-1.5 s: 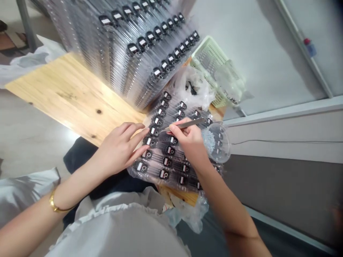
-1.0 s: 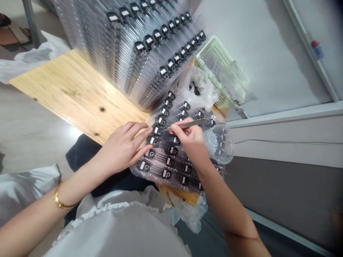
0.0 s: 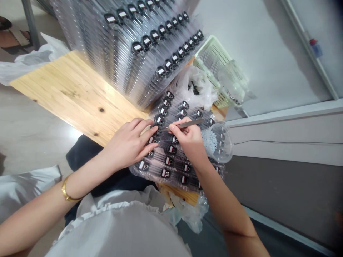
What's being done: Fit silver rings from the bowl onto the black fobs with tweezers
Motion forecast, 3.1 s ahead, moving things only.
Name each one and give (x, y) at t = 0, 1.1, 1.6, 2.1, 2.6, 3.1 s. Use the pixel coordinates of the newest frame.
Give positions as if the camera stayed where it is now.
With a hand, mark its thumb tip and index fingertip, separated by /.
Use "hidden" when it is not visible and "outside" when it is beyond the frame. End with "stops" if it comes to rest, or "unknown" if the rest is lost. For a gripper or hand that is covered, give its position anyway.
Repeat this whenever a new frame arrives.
metal tweezers: (185, 125) (198, 134) (221, 166) (218, 168) (184, 133) (184, 133)
left hand: (158, 145)/(158, 128) (162, 146)/(166, 143) (166, 158)/(162, 157) (166, 161)/(165, 160) (150, 137)/(155, 127) (156, 141)/(159, 130)
right hand: (169, 125)/(172, 127) (183, 133)/(184, 136) (193, 161)/(205, 163) (190, 161)/(200, 165) (169, 130)/(172, 133) (170, 130)/(171, 133)

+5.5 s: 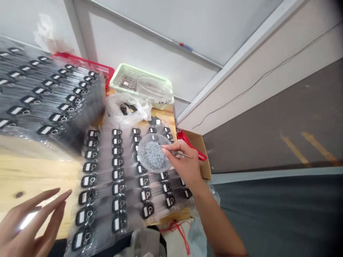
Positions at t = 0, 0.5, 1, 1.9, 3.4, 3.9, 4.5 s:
metal tweezers: (178, 153) (174, 153) (178, 152) (191, 193) (140, 177) (139, 177) (188, 148)
clear plastic bowl of silver rings: (155, 153) (155, 153) (155, 153) (162, 140) (159, 140) stops
right hand: (165, 149)/(167, 152) (164, 151)/(168, 155) (167, 150)/(170, 153) (172, 187)/(181, 194) (129, 178)/(129, 180) (129, 178)/(129, 180) (172, 145)/(177, 147)

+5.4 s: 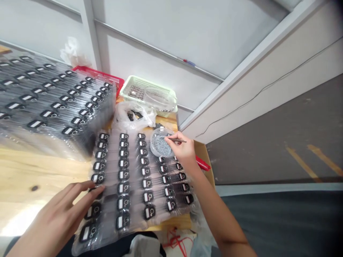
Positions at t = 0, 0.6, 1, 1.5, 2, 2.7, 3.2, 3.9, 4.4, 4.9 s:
metal tweezers: (175, 140) (176, 138) (156, 180) (158, 188) (161, 199) (150, 184) (149, 181) (148, 182) (169, 170) (180, 136)
left hand: (82, 201)/(103, 187) (81, 206)/(100, 191) (103, 206)/(113, 192) unknown
right hand: (166, 138)/(167, 140) (168, 137)/(169, 140) (146, 178)/(154, 182) unknown

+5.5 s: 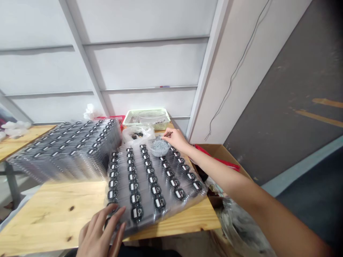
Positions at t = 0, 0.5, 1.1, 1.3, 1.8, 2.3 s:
metal tweezers: (166, 136) (167, 134) (164, 191) (157, 197) (156, 199) (155, 199)
left hand: (120, 224)/(125, 209) (121, 227)/(127, 209) (131, 220)/(132, 202) (136, 214)/(135, 198) stops
right hand: (162, 138)/(164, 138) (163, 138)/(165, 138) (149, 191)/(156, 196) (144, 197)/(149, 202) (143, 198)/(148, 204) (143, 200)/(147, 203)

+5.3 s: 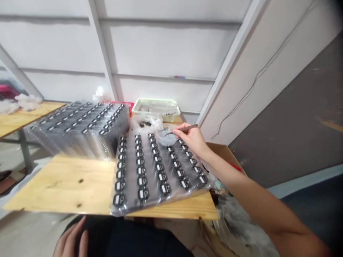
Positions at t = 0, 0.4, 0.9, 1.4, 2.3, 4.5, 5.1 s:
metal tweezers: (183, 128) (186, 127) (185, 128) (151, 167) (149, 171) (176, 127) (195, 171)
right hand: (173, 132)/(174, 134) (178, 128)/(179, 130) (175, 128)/(177, 131) (143, 172)/(146, 175) (144, 178)/(145, 181) (171, 129)/(172, 131) (177, 168)/(183, 173)

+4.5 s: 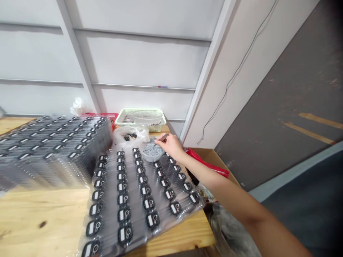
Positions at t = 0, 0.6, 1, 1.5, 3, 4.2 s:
metal tweezers: (161, 138) (182, 197) outside outside (197, 228) (181, 215)
right hand: (156, 142)/(157, 143) (162, 196)/(169, 202) outside outside (177, 225)/(176, 229) (166, 219)/(165, 221)

